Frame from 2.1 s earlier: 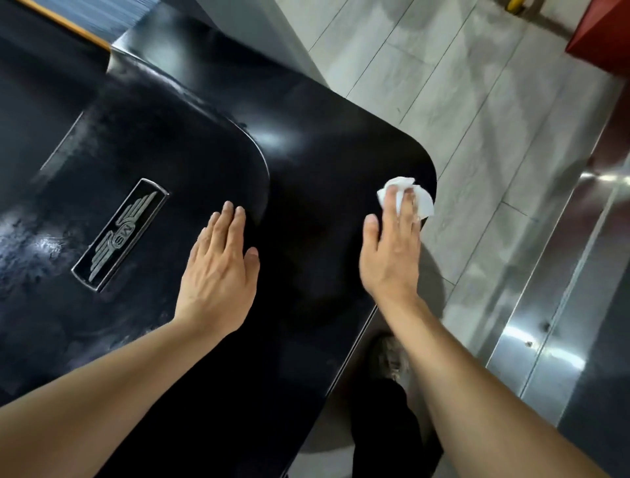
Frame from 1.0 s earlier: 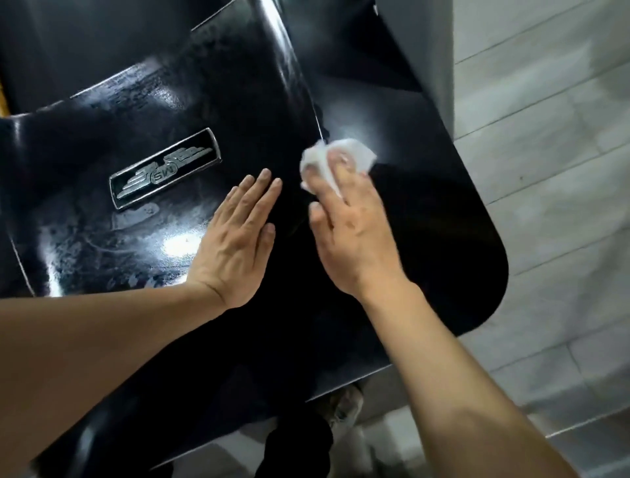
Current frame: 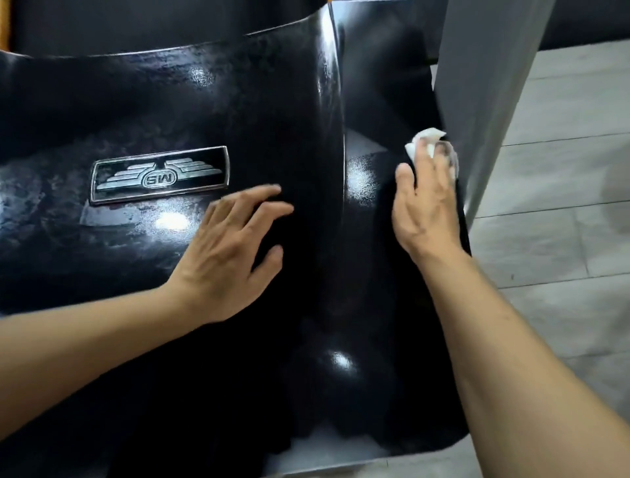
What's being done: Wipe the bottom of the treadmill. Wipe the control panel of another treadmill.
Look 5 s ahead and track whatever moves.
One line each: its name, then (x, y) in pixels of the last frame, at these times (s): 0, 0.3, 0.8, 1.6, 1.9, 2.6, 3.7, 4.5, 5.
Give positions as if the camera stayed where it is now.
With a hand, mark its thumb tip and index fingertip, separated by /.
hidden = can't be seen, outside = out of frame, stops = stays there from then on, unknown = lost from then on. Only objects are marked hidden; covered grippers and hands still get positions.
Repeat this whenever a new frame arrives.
white cleaning wipe: (432, 152) (424, 121) (343, 78) outside (328, 39) (462, 254) (423, 457) hidden hidden
left hand: (278, 246)/(286, 208) (289, 144)/(290, 108) (284, 112)/(286, 77) (282, 110)/(284, 77) (283, 113)/(284, 78) (349, 240)/(369, 202) (341, 372)/(385, 326) unknown
right hand: (405, 161)/(412, 136) (408, 129)/(410, 109) (334, 101)/(324, 81) outside (322, 56)/(309, 54) (436, 261)/(440, 233) outside/(421, 440) unknown

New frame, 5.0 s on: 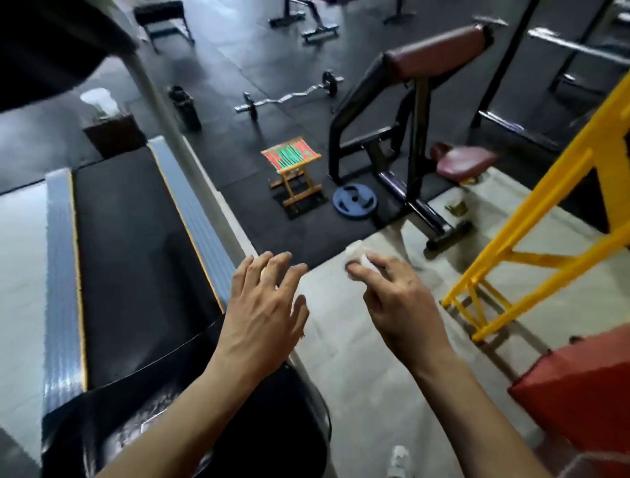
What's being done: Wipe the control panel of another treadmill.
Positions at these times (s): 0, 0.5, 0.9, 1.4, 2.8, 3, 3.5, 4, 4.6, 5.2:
white cleaning wipe: (361, 258) (351, 135) (272, 39) outside outside outside hidden hidden hidden outside
left hand: (298, 301)/(297, 271) (306, 174)/(291, 163) (244, 64)/(229, 63) outside outside outside outside outside outside outside
right hand: (376, 293)/(354, 266) (373, 160)/(353, 137) (295, 66)/(272, 45) (216, 0)/outside outside outside unknown

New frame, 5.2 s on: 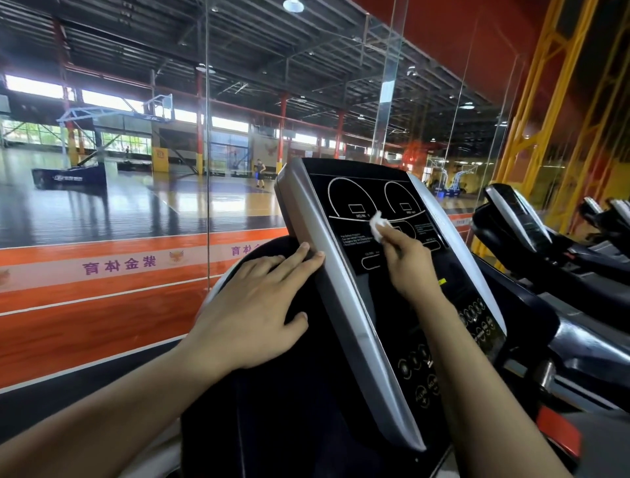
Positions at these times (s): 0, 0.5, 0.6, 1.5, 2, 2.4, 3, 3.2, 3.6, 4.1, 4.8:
white cleaning wipe: (380, 228) (359, 257) (370, 266) (374, 294) (388, 305) (388, 328) (395, 334) (407, 363) (423, 388) (404, 422) (291, 185)
left hand: (311, 308)/(321, 242) (306, 312)/(325, 248) (304, 312)/(324, 249) (332, 358)/(348, 282) (331, 360)/(347, 282) (333, 361)/(349, 282) (331, 359)/(346, 280) (329, 360)/(345, 282) (329, 362)/(346, 281) (329, 362)/(347, 281) (266, 280)/(273, 250)
right hand: (385, 244)/(376, 225) (372, 283)/(351, 261) (383, 292)/(362, 268) (388, 310)/(369, 297) (403, 329)/(386, 301) (404, 369)/(382, 327) (402, 350)/(384, 326) (417, 395)/(402, 355) (425, 425)/(414, 379) (409, 477)/(382, 416) (287, 205)/(281, 197)

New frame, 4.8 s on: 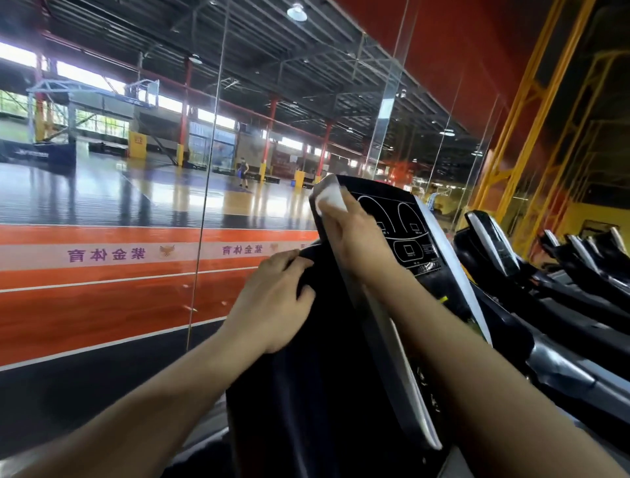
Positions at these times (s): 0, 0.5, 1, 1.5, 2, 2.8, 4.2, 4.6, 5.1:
white cleaning wipe: (331, 200) (329, 221) (385, 362) (513, 452) (506, 463) outside (437, 449) outside outside
left hand: (308, 285)/(311, 258) (304, 283)/(304, 270) (370, 341)/(362, 322) (417, 410)/(432, 372) (429, 438)/(428, 398) (435, 449)/(422, 400) (434, 441)/(436, 394) (433, 437)/(436, 393) (433, 446)/(426, 399)
right hand: (326, 218)/(319, 209) (328, 249)/(324, 254) (390, 401)/(372, 388) outside/(504, 448) outside/(488, 460) outside (461, 469)/(435, 447) outside outside

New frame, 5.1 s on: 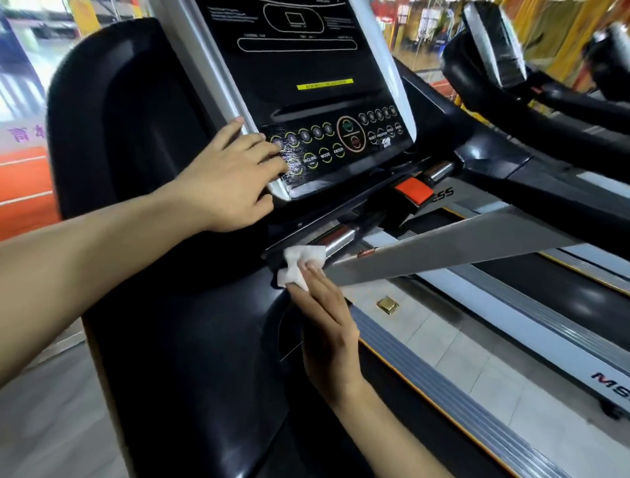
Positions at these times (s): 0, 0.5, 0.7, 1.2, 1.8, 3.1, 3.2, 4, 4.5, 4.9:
white cleaning wipe: (302, 266) (369, 226) (370, 236) (266, 255) (163, 138) (58, 36) (102, 19) (174, 90) (202, 153) (223, 190)
left hand: (271, 195)/(280, 165) (271, 197)/(281, 167) (273, 193)/(285, 164) (234, 142)/(254, 130) (104, 112)/(105, 78) (47, 85)/(58, 53) (51, 82)/(51, 57) (41, 83)/(49, 61) (50, 89)/(54, 66) (52, 88)/(59, 65)
right hand: (300, 301)/(291, 281) (363, 253)/(362, 225) (365, 251)/(368, 227) (291, 265)/(265, 264) (183, 150)/(166, 132) (72, 57)/(58, 39) (91, 30)/(94, 19) (153, 101)/(169, 86) (180, 146)/(196, 165) (196, 204)/(217, 192)

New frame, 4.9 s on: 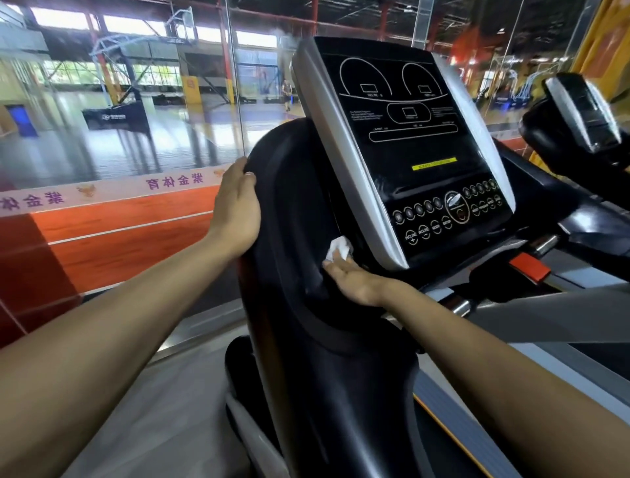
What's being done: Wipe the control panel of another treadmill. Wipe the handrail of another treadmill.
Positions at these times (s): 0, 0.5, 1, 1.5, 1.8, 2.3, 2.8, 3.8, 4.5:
white cleaning wipe: (339, 251) (304, 285) (287, 142) (239, 194) (235, 252) (286, 341) (330, 333) outside outside
left hand: (243, 175)/(245, 157) (233, 178)/(241, 161) (224, 187)/(238, 169) (223, 176)/(244, 174) (222, 184)/(245, 170) (288, 287)/(293, 294) (284, 283)/(291, 295) (288, 291)/(294, 299) outside/(381, 437)
right hand: (319, 263)/(329, 251) (291, 267)/(291, 297) (264, 153)/(271, 139) (227, 216)/(227, 203) (226, 274)/(230, 267) (269, 377)/(274, 324) (323, 363)/(334, 337) outside outside

